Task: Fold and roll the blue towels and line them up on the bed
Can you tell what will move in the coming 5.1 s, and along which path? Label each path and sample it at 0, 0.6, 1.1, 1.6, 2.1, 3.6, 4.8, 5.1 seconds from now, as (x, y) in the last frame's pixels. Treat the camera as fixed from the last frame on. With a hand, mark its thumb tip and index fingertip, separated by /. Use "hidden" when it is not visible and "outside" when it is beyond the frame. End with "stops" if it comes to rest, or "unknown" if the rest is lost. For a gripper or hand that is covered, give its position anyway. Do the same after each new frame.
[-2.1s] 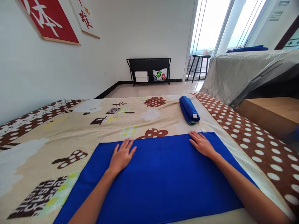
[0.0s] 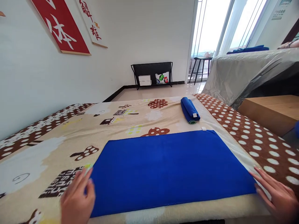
blue towel: (166, 167) (166, 167) (163, 164) (174, 130) (152, 134) (163, 159) (163, 162) (162, 159)
left hand: (97, 181)/(94, 165) (164, 136)/(162, 132) (164, 129)/(163, 127) (110, 87)/(109, 89) (55, 81)/(61, 69) (117, 205)/(125, 205) (156, 142)/(157, 133) (146, 135)/(143, 129)
right hand: (253, 185)/(246, 169) (175, 206)/(166, 197) (175, 199)/(167, 194) (248, 97)/(254, 84) (222, 61)/(211, 58) (209, 185)/(207, 189) (158, 144)/(156, 136) (169, 132)/(171, 125)

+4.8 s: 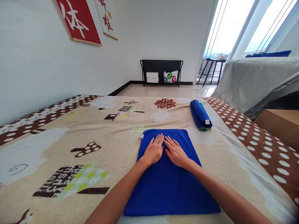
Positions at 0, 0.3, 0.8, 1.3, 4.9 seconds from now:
blue towel: (169, 171) (168, 166) (167, 166) (168, 169) (169, 165)
left hand: (163, 147)/(165, 137) (151, 137)/(149, 130) (163, 136)/(162, 129) (161, 142)/(160, 133) (158, 214)/(166, 204)
right hand: (166, 150)/(163, 140) (178, 136)/(179, 129) (166, 137)/(164, 131) (175, 143)/(173, 135) (189, 222)/(181, 196)

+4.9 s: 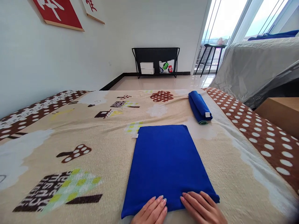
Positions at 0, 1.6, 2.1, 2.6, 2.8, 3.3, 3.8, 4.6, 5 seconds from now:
right hand: outside/(182, 202) (223, 208)/(211, 198) (218, 200)/(215, 197) (203, 198)/(196, 188) (185, 210)/(173, 198) (177, 206)/(169, 190) (184, 199)/(174, 181) (213, 202)/(202, 191) (209, 192)/(206, 199)

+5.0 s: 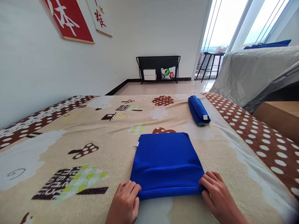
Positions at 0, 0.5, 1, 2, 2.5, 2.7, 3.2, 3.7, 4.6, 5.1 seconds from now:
blue towel: (167, 167) (167, 168) (168, 167) (167, 163) (167, 164) (167, 166) (166, 165) (167, 165) (167, 169) (168, 173)
left hand: (132, 193)/(141, 193) (163, 198)/(166, 181) (159, 188)/(161, 171) (139, 190)/(148, 183) (163, 186)/(167, 173) (142, 184)/(144, 170) (152, 179)/(154, 164) (159, 176)/(161, 163) (136, 186)/(146, 181) (158, 190)/(164, 175)
right hand: (204, 186)/(202, 192) (183, 192)/(176, 179) (173, 188)/(172, 171) (202, 183)/(194, 180) (175, 188)/(171, 173) (189, 182)/(190, 165) (182, 177)/(182, 163) (177, 174)/(176, 161) (203, 182)/(196, 182) (178, 191)/(175, 174)

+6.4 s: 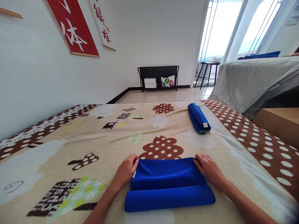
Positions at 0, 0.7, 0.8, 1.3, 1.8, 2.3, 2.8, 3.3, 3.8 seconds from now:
blue towel: (169, 185) (169, 184) (168, 184) (168, 184) (169, 181) (169, 185) (168, 184) (167, 170) (166, 168)
left hand: (139, 158)/(138, 163) (142, 161)/(146, 156) (154, 170)/(159, 158) (126, 168)/(130, 157) (139, 203)/(151, 189) (165, 201)/(169, 182) (143, 205)/(151, 190) (157, 177)/(163, 163) (147, 181)/(149, 163)
right hand: (194, 159)/(196, 162) (190, 159)/(189, 156) (180, 169)/(176, 157) (204, 169)/(196, 158) (197, 196)/(187, 188) (176, 198)/(172, 180) (201, 199)/(193, 183) (182, 176)/(173, 163) (194, 175)/(187, 161)

